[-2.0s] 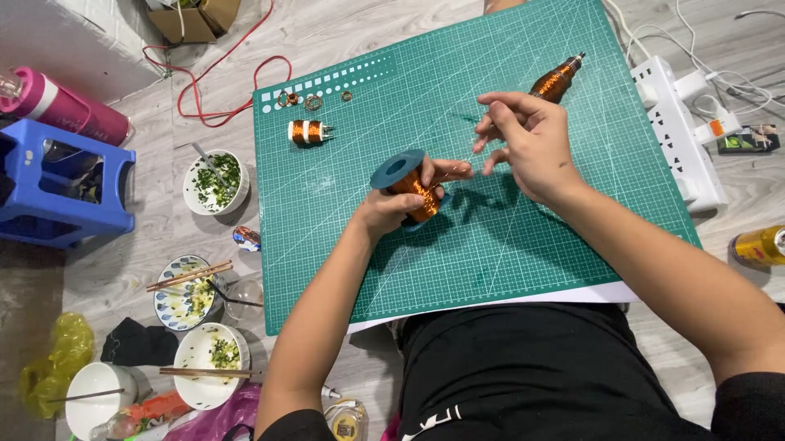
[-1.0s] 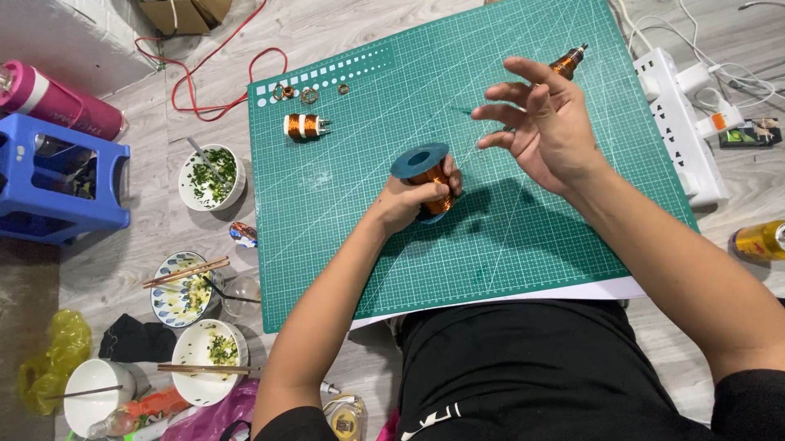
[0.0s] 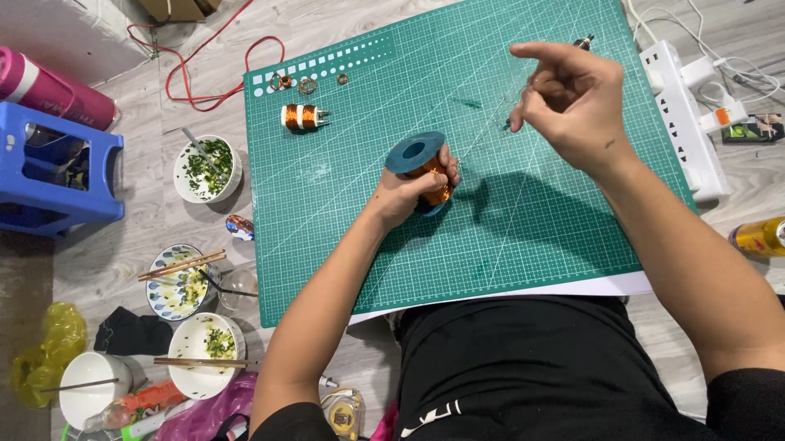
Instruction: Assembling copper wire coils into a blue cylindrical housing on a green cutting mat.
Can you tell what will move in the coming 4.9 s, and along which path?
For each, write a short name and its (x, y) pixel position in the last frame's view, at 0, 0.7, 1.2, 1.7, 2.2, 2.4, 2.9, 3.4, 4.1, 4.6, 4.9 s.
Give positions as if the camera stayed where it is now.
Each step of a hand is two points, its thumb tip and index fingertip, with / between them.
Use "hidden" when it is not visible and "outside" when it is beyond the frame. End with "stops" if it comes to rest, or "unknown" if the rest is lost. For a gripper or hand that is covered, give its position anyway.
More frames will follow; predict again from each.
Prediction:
left hand: (447, 179)/(446, 164) (445, 177)/(443, 162) (435, 171)/(436, 159) (441, 174)/(442, 161) (442, 175)/(442, 165) (440, 173)/(440, 162) (435, 172)/(438, 161) (429, 173)/(434, 162) (437, 192)/(413, 145) (451, 200)/(445, 180) (461, 204)/(436, 158)
right hand: (524, 95)/(513, 49) (543, 69)/(525, 74) (517, 106)/(511, 72) (581, 62)/(522, 83) (548, 87)/(543, 40) (522, 89)/(537, 61) (531, 81)/(525, 69) (523, 99)/(525, 71) (583, 159)/(578, 156) (562, 195)/(549, 161) (498, 209)/(486, 172)

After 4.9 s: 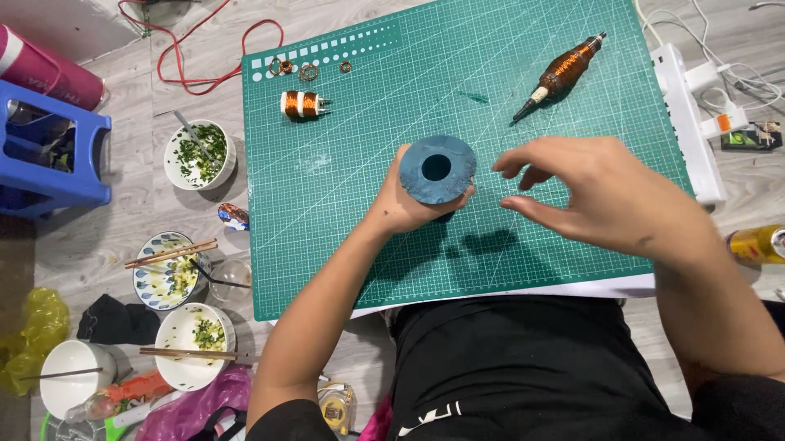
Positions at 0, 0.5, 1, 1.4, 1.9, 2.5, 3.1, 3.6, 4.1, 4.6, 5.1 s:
left hand: (469, 201)/(445, 152) (473, 194)/(465, 177) (482, 195)/(460, 187) (478, 185)/(453, 182) (472, 178)/(449, 183) (470, 182)/(445, 182) (475, 188)/(445, 184) (482, 191)/(452, 184) (472, 176)/(439, 176) (477, 186)/(453, 174) (473, 200)/(451, 185)
right hand: (512, 207)/(501, 168) (504, 187)/(496, 173) (495, 175)/(490, 176) (494, 176)/(486, 177) (498, 180)/(487, 179) (488, 171)/(479, 171) (490, 170)/(479, 171) (494, 175)/(480, 172) (499, 182)/(482, 184) (480, 188)/(476, 176) (480, 197)/(490, 185)

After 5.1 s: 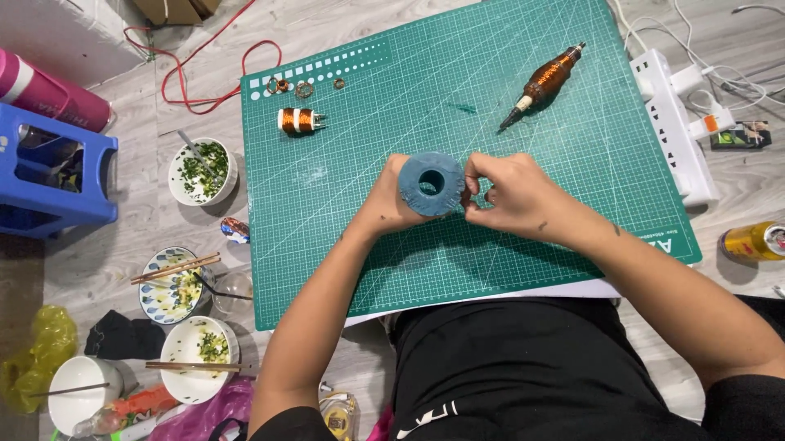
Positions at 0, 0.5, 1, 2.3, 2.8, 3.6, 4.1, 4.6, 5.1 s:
left hand: (461, 207)/(440, 193) (442, 197)/(431, 175) (439, 187)/(440, 178) (441, 172)/(467, 144) (402, 131)/(396, 118) (406, 160)/(411, 139) (390, 127)/(379, 122) (391, 119)/(378, 121) (446, 183)/(450, 173)
right hand: (469, 204)/(477, 193) (467, 193)/(461, 184) (483, 163)/(476, 163) (487, 143)/(478, 140) (461, 176)/(454, 176) (469, 175)/(466, 179) (458, 184)/(456, 191) (451, 196)/(453, 205) (486, 144)/(473, 149)

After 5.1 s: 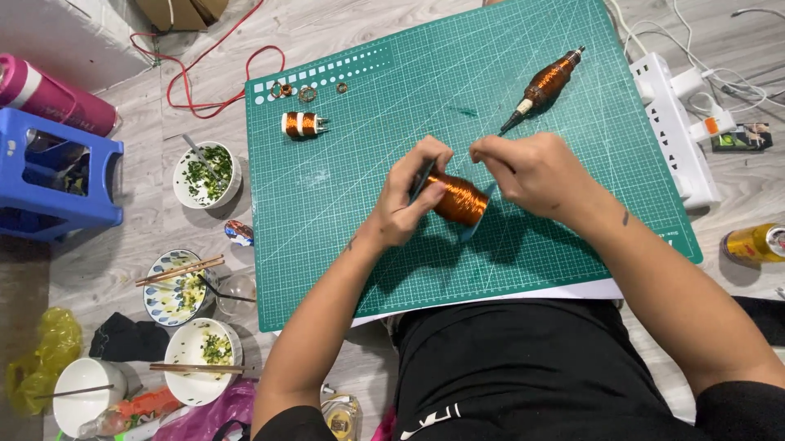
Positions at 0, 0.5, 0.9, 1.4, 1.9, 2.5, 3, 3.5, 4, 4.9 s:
left hand: (445, 185)/(449, 175) (409, 133)/(399, 129) (437, 181)/(442, 168) (391, 127)/(382, 128) (417, 173)/(424, 157) (450, 184)/(446, 173) (392, 139)/(393, 131) (443, 185)/(443, 172) (398, 120)/(387, 125) (392, 113)/(377, 121)
right hand: (485, 147)/(472, 152) (460, 191)/(453, 195) (471, 166)/(458, 174) (453, 199)/(446, 205) (465, 172)/(457, 180) (474, 156)/(454, 158) (452, 191)/(450, 193) (472, 153)/(456, 160) (452, 169)/(459, 182) unknown

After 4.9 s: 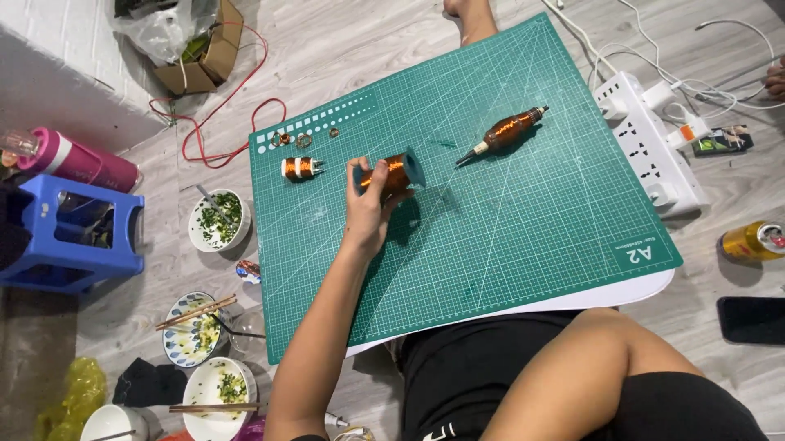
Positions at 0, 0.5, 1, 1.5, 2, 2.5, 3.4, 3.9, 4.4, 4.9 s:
left hand: (383, 156)/(371, 163) (353, 150)/(348, 164) (336, 147)/(330, 161) (248, 148)/(249, 163) (299, 166)/(282, 162) (350, 164)/(325, 170) (352, 189)/(379, 181) (367, 164)/(363, 166) (418, 185)/(400, 156) (429, 195)/(398, 163)

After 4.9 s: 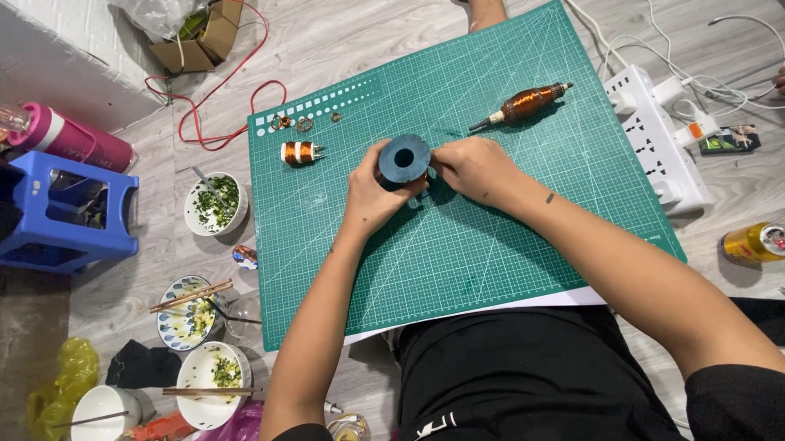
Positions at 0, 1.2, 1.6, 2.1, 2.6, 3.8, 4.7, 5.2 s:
left hand: (430, 180)/(398, 147) (423, 188)/(415, 175) (379, 159)/(373, 151) (372, 159)/(367, 150) (381, 165)/(377, 153) (398, 168)/(391, 155) (414, 182)/(409, 168) (411, 181)/(410, 166)
right hand: (442, 164)/(439, 165) (432, 159)/(420, 145) (444, 162)/(419, 127) (428, 171)/(422, 133) (434, 156)/(425, 107) (435, 159)/(419, 157) (447, 134)/(431, 96) (460, 118)/(460, 77)

